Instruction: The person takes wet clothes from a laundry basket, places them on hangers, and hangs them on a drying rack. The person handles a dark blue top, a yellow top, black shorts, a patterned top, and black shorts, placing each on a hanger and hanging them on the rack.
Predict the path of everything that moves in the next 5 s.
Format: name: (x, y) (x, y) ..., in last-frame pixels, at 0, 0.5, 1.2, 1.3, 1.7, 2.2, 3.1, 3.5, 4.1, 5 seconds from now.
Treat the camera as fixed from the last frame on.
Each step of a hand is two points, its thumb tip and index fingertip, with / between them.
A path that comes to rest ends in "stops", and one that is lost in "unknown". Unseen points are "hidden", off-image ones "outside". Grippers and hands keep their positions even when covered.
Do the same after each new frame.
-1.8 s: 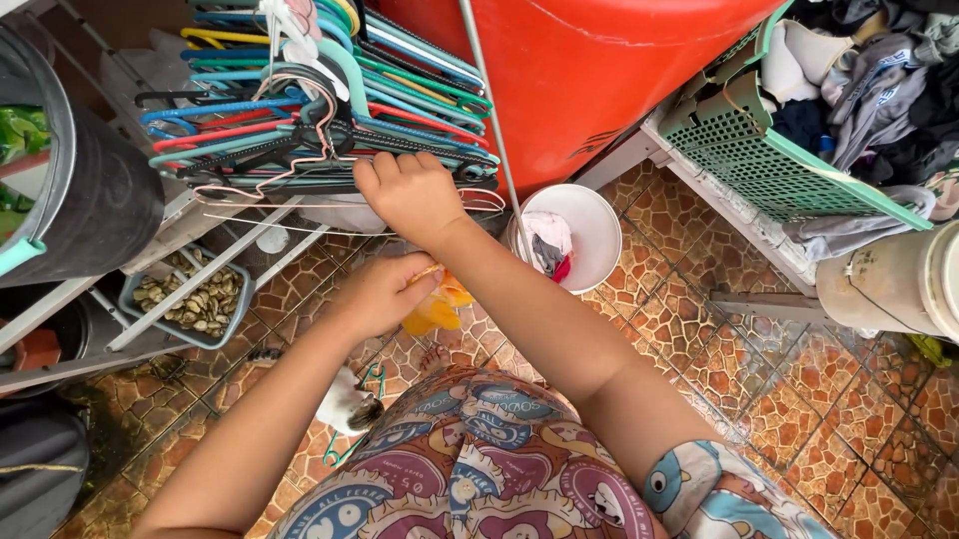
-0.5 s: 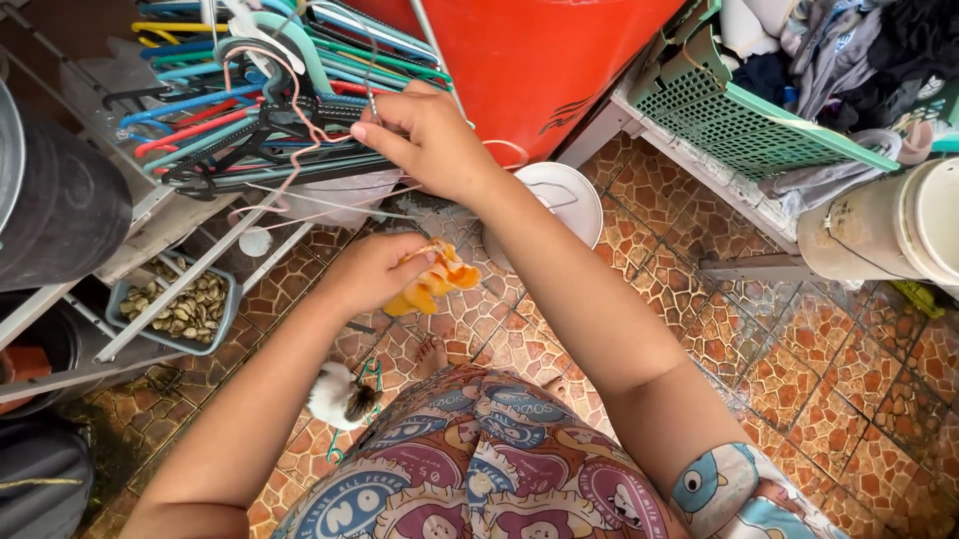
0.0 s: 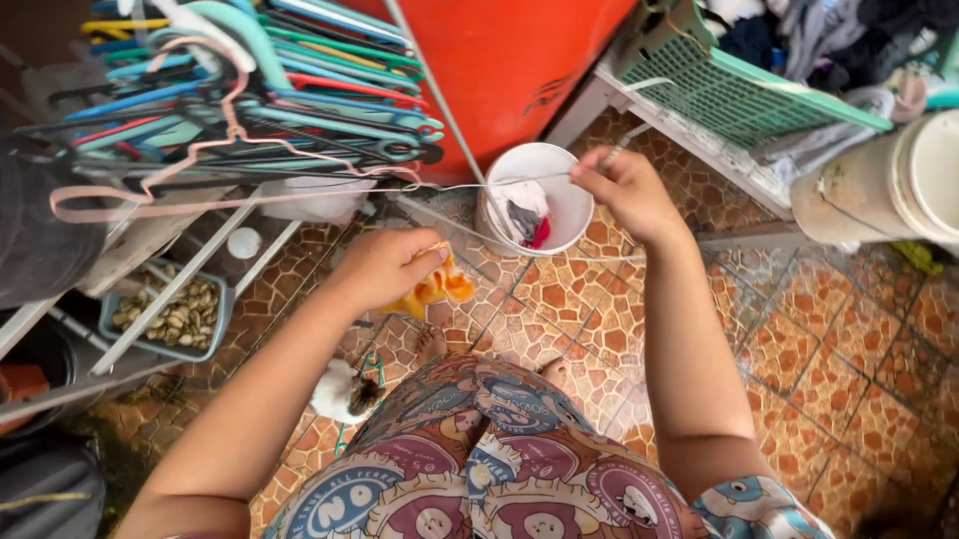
yellow embroidered top: (435, 286) (610, 288) (864, 294) (870, 306) (846, 325) (927, 371) outside outside outside outside
thin white wire hanger: (517, 202) (816, 203) (897, 332) (882, 341) (929, 352) outside outside outside outside outside
left hand: (440, 257)/(437, 263) (653, 263)/(633, 268) (903, 206)/(894, 214) (900, 229)/(884, 234) (868, 227)/(842, 222) outside outside outside outside outside
right hand: (574, 170)/(577, 173) (844, 293)/(809, 310) (924, 355)/(911, 381) (910, 365)/(895, 382) (943, 370)/(933, 385) outside outside outside outside outside

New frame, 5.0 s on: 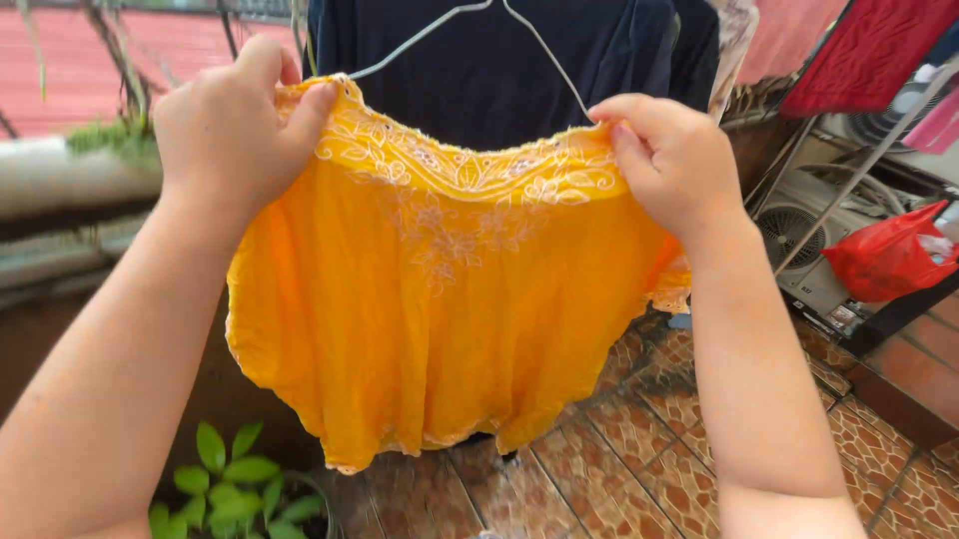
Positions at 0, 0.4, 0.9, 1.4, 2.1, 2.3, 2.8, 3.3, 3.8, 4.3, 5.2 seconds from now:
yellow embroidered top: (450, 284) (434, 155) (399, 139) (415, 178) (433, 218) (433, 218) (433, 218) hidden hidden hidden hidden
thin white wire hanger: (487, 22) outside outside outside hidden hidden hidden hidden hidden hidden hidden
left hand: (324, 88)/(279, 91) outside outside (330, 14)/outside (361, 360)/(354, 328) (346, 441)/(332, 418) outside unknown
right hand: (623, 128)/(598, 116) outside outside (526, 55)/(519, 13) (475, 316)/(457, 287) (468, 377)/(445, 349) outside unknown

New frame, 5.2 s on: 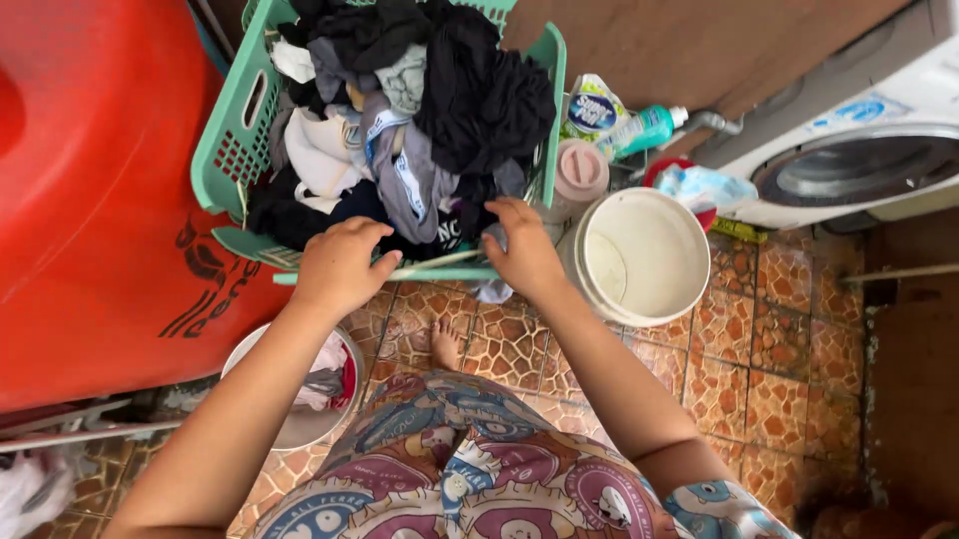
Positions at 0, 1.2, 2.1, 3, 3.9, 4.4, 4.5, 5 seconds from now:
black shorts: (487, 127) (453, 224) (447, 187) (463, 165) (515, 342) (437, 461) (423, 489) (337, 495)
left hand: (393, 254)/(391, 230) (389, 215)/(394, 195) (452, 105)/(437, 81) (390, 156)/(397, 92) (506, 353)/(488, 308) (512, 493)/(496, 457) (484, 537)/(474, 482) outside/(231, 475)
right hand: (487, 237)/(487, 204) (479, 163)/(485, 149) (474, 145)/(472, 145) (525, 90)/(515, 81) (692, 382)/(664, 372) outside/(512, 485) outside/(498, 488) outside/(389, 532)

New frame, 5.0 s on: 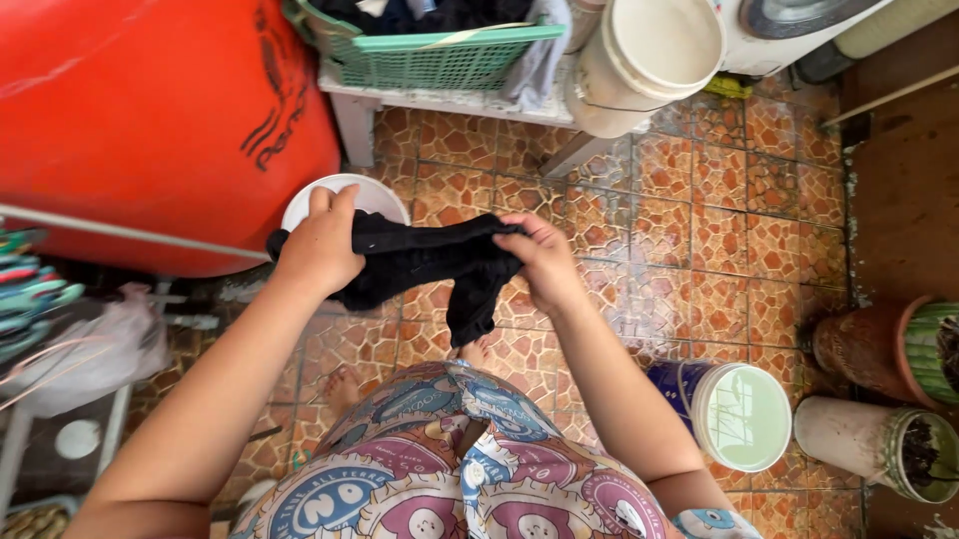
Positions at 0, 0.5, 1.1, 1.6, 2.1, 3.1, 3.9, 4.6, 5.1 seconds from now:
black shorts: (427, 262) (352, 262) (201, 355) (71, 463) (109, 390) (247, 309) (316, 288) (420, 303) (591, 324)
black plastic hanger: hidden hidden hidden outside outside (430, 198) (364, 259) (491, 281) (629, 270)
left hand: (348, 262)/(354, 192) (215, 289)/(219, 274) (181, 341)/(202, 340) (145, 389)/(165, 376) (156, 384)/(163, 383) (209, 282)/(231, 281) (254, 180)/(233, 135) (407, 227)/(423, 180) (551, 258)/(510, 255)
right hand: (494, 239)/(498, 220) (466, 198)/(455, 175) (154, 311)/(136, 292) outside outside (437, 220)/(421, 218) (381, 275)/(372, 272) (476, 304)/(477, 306) (679, 362)/(683, 346)

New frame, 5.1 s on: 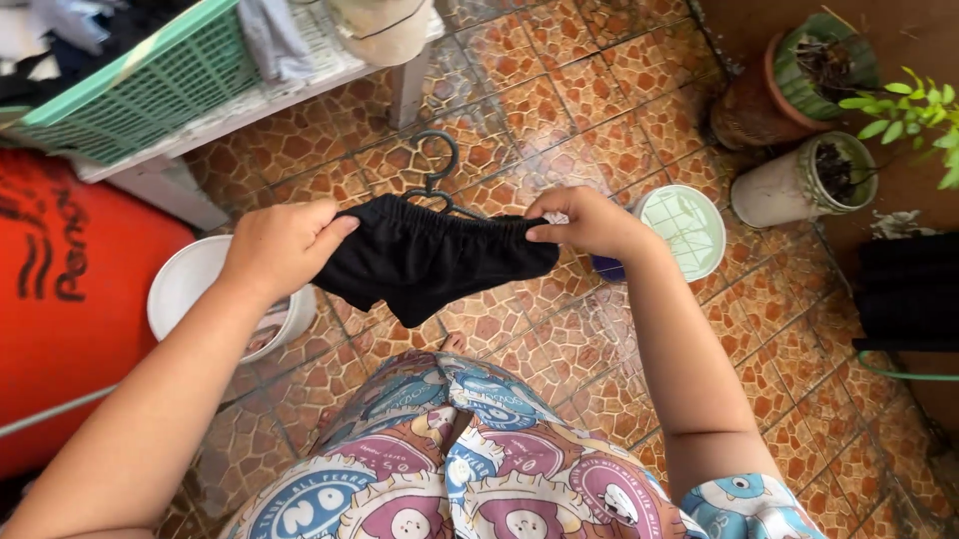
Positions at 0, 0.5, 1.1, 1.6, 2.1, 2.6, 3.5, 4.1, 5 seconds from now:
black shorts: (432, 258) (546, 203) (695, 145) (785, 197) (903, 266) outside outside outside outside
black plastic hanger: (432, 187) (582, 155) (754, 103) (889, 168) outside outside outside outside hidden
left hand: (351, 221)/(314, 242) (494, 150)/(480, 167) (687, 75)/(691, 66) (819, 123)/(810, 117) (956, 192)/(947, 186) outside outside outside outside
right hand: (531, 241)/(528, 225) (617, 199)/(618, 191) (762, 158)/(764, 158) (872, 236)/(889, 229) outside outside outside outside outside

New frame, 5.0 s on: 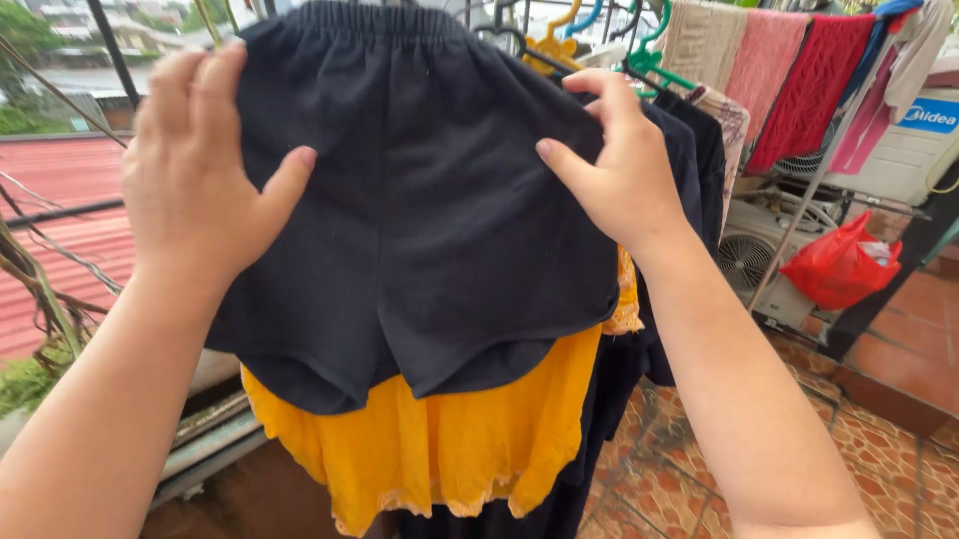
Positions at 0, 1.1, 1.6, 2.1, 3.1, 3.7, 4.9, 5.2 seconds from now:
black shorts: (412, 202) (498, 301) (498, 301) hidden hidden hidden hidden hidden
left hand: (301, 156)/(232, 51) outside unknown
right hand: (544, 146)/(565, 89) outside outside unknown

